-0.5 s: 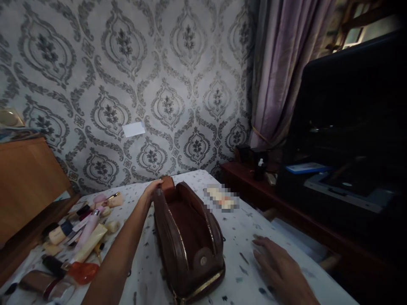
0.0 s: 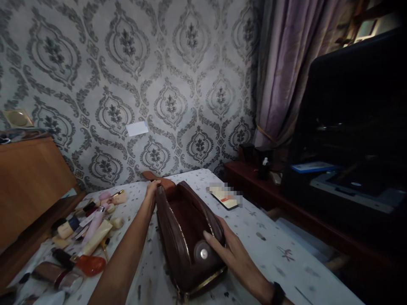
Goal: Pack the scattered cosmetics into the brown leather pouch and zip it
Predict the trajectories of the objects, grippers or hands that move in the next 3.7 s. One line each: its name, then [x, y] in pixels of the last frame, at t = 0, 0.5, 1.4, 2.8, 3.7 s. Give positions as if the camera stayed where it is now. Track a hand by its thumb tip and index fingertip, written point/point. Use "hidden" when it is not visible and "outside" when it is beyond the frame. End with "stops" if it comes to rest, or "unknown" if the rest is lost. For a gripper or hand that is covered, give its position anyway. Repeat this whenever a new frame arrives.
brown leather pouch: [189, 236] [183, 235] [191, 234] [191, 234] [188, 227]
right hand: [206, 228]/[206, 211] [202, 226]/[196, 219] [221, 233]/[212, 220] [219, 202]/[215, 193] [207, 219]/[201, 201]

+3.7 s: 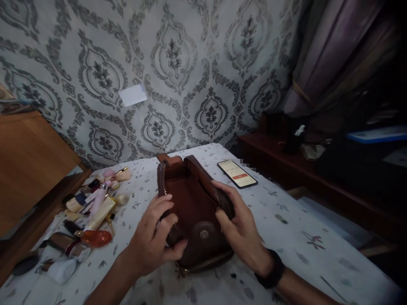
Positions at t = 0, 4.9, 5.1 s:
brown leather pouch: [194, 210] [205, 196] [205, 196]
left hand: [181, 231]/[178, 220] [128, 191]/[128, 178] [126, 196]/[127, 181]

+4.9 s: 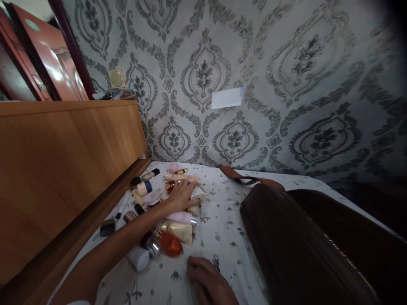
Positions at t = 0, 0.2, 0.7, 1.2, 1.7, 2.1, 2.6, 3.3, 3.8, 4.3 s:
square gold compact with black circle: [196, 192] [199, 199] [179, 199] [193, 236] [199, 261] [203, 255] [205, 272] [206, 277] [212, 282] outside
left hand: [198, 200]/[199, 185] [200, 207]/[202, 190] [182, 202]/[182, 186] [197, 246]/[195, 217] [204, 272]/[193, 233] [198, 264]/[188, 232] [188, 276]/[200, 280] [210, 302]/[198, 249] outside/[196, 254] unknown

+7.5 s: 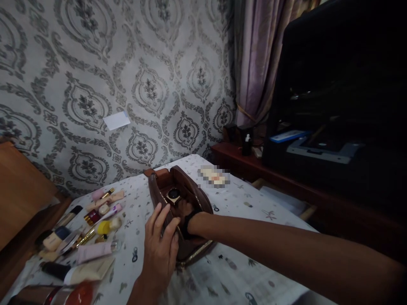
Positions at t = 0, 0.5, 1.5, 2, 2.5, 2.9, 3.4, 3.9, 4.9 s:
left hand: [170, 232]/[179, 219] [169, 231]/[179, 219] [170, 232]/[180, 219] [169, 231]/[179, 219] [169, 232]/[178, 219] [171, 232]/[178, 219] [166, 249]/[169, 226] [99, 260]/[105, 245] [68, 235]/[69, 238]

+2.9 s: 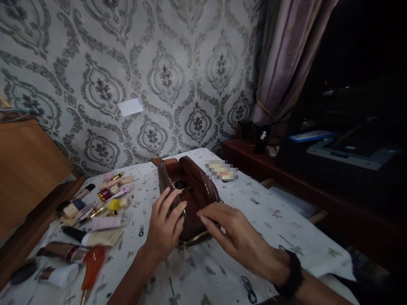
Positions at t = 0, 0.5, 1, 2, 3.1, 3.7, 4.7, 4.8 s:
round pink compact: hidden hidden hidden [89, 206] [127, 222] [127, 223] [130, 222] [130, 222]
left hand: [178, 214]/[186, 203] [174, 228]/[178, 208] [112, 229]/[117, 218] [86, 206]/[86, 209] [119, 221]/[127, 214] [119, 222]/[126, 214] [125, 234]/[125, 222] [126, 237]/[126, 220]
right hand: [203, 216]/[196, 220] [197, 230]/[190, 224] [138, 274]/[127, 290] [122, 235]/[121, 239] [128, 226]/[126, 223] [128, 225]/[125, 223] [134, 219]/[134, 217] [134, 220]/[135, 216]

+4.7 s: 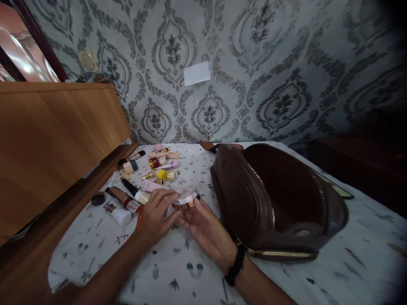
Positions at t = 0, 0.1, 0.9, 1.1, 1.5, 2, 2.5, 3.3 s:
round pink compact: [186, 199] [187, 199] [189, 204] [187, 204] [182, 206] [182, 201] [183, 204] [195, 208]
left hand: [178, 209]/[180, 196] [180, 212]/[183, 196] [188, 222]/[182, 189] [189, 224]/[180, 189] [189, 221]/[179, 188] [183, 215]/[174, 187] [184, 217]/[175, 190] [191, 219]/[180, 186]
right hand: [194, 198]/[191, 195] [193, 199]/[191, 194] [199, 192]/[186, 197] [198, 192]/[188, 195] [190, 200]/[185, 192] [178, 214]/[190, 189] [177, 217]/[188, 190] [188, 225]/[206, 188]

